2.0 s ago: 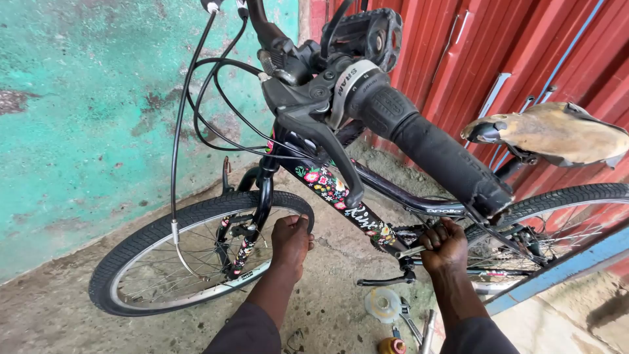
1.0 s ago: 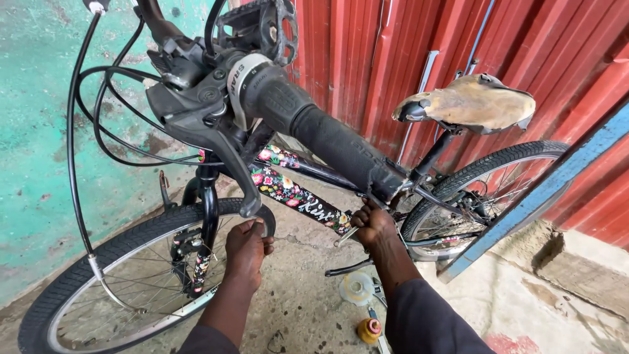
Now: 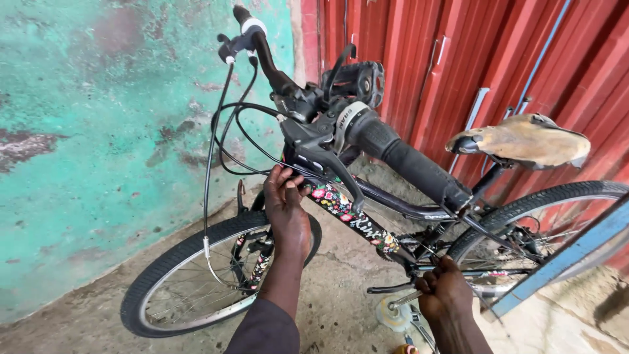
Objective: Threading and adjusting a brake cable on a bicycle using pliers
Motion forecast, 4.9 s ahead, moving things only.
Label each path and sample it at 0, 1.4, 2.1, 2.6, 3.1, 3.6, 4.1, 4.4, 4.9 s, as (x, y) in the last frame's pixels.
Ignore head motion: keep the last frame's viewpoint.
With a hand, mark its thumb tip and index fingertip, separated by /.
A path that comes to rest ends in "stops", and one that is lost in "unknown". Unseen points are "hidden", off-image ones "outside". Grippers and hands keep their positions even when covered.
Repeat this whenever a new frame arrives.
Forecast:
brake cable with black housing: (251, 141) (226, 169) (224, 160) (230, 139) (216, 159) (268, 251) (249, 265) (241, 252) (242, 248)
small silver wrench: (406, 299) (376, 329) (404, 324) (390, 315) (389, 312) hidden hidden hidden hidden
curved metal brake noodle tube: hidden hidden hidden hidden hidden (384, 263) (342, 308) (370, 338) (362, 338)
left hand: (291, 184)/(279, 167) (249, 190)/(257, 188) (212, 165)/(222, 150) (224, 136)/(222, 135) (199, 195)/(208, 202) (324, 331)/outside (328, 297)/(348, 305) (327, 309)/(323, 306) (328, 316)/(332, 326)
right hand: (446, 261)/(441, 257) (366, 272)/(367, 280) (390, 272)/(383, 271) (381, 263)/(377, 274) (394, 255)/(388, 263) (358, 310)/(357, 322) outside/(337, 353) (353, 342)/outside (355, 343)/outside

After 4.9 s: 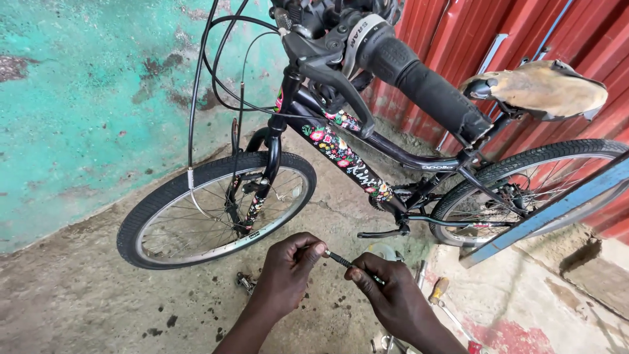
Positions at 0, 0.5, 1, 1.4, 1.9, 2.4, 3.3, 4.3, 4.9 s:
small silver wrench: hidden hidden hidden hidden (368, 307) (365, 303) (355, 297) (369, 300) (366, 296)
curved metal brake noodle tube: (356, 268) (363, 264) (353, 254) (353, 251) hidden hidden (341, 292) (347, 296) (346, 297)
left hand: (323, 249)/(326, 258) (336, 271)/(343, 252) (343, 277)/(343, 269) (339, 270)/(337, 261) (334, 264)/(338, 255) (326, 258)/(328, 249) (341, 267)/(336, 259) stops
right hand: (349, 273)/(351, 286) (350, 266)/(349, 280) (357, 256)/(349, 273) (348, 262)/(346, 280) (367, 278)/(362, 259) (358, 261)/(347, 256) (347, 259)/(344, 253) (354, 253)/(354, 253) (347, 263)/(346, 255)

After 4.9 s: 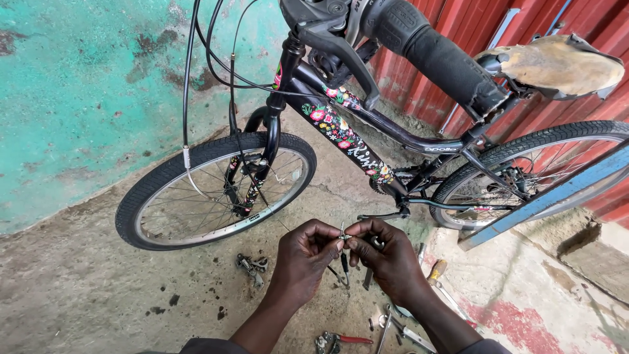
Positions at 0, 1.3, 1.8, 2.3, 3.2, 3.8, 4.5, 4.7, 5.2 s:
brake cable with black housing: (245, 165) (246, 165) (248, 170) (248, 166) (265, 190) (247, 159) (286, 242) (273, 245) (262, 246)
small silver wrench: (368, 278) hidden (337, 292) stops
curved metal brake noodle tube: (347, 279) (348, 285) (350, 282) (350, 280) (406, 267) (368, 233) (342, 247) (335, 255) (325, 254)
left hand: (341, 250)/(338, 240) (345, 254)/(344, 246) (338, 246)/(338, 230) (336, 246)/(343, 235) (274, 207)/(255, 210) (359, 249)/(349, 231) (347, 249)/(348, 250) (339, 254)/(336, 260) (325, 255)/(327, 264)
right hand: (348, 245)/(347, 238) (352, 239)/(357, 261) (345, 253)/(341, 249) (339, 264)/(340, 260) (407, 214)/(383, 218) (366, 239)/(349, 226) (356, 241)/(355, 242) (354, 250)/(357, 260) (342, 304)/(345, 309)

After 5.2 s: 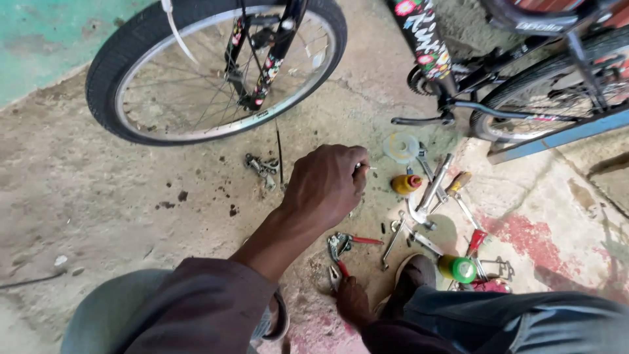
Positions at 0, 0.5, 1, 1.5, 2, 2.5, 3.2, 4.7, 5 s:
brake cable with black housing: (279, 148) (271, 136) (256, 31) (270, 31) (268, 37) (259, 26) (257, 32) (258, 30) (262, 36)
red-handled combination pliers: (337, 283) (374, 220) (402, 185) (392, 191) (391, 185) (387, 177) stops
curved metal brake noodle tube: (358, 165) (335, 158) (343, 141) hidden hidden hidden hidden hidden hidden
left hand: (358, 166)/(358, 177) (342, 163)/(339, 164) (350, 153)/(353, 140) (351, 154)/(355, 159) (354, 155)/(357, 160) (351, 142)/(350, 140) (353, 145)/(354, 146) (359, 144)/(359, 147) (363, 148)/(366, 147)
right hand: (351, 215)/(352, 220) (369, 225)/(372, 231) (387, 207)/(382, 203) (373, 205)/(363, 208) (378, 202)/(365, 194) (378, 202)/(372, 189) (370, 196)/(365, 196) (363, 204)/(358, 211) (370, 196)/(356, 195)

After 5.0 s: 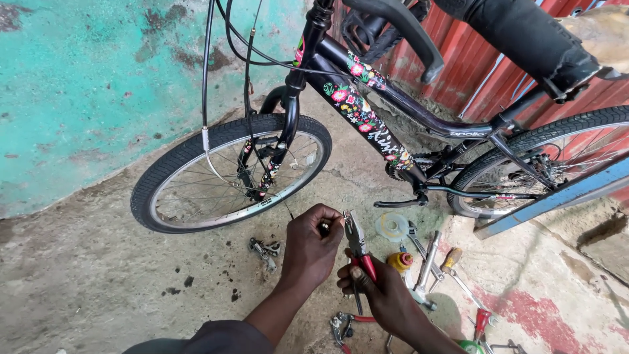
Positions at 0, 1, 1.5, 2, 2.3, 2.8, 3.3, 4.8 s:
left hand: (341, 228)/(343, 228) (350, 238)/(349, 235) stops

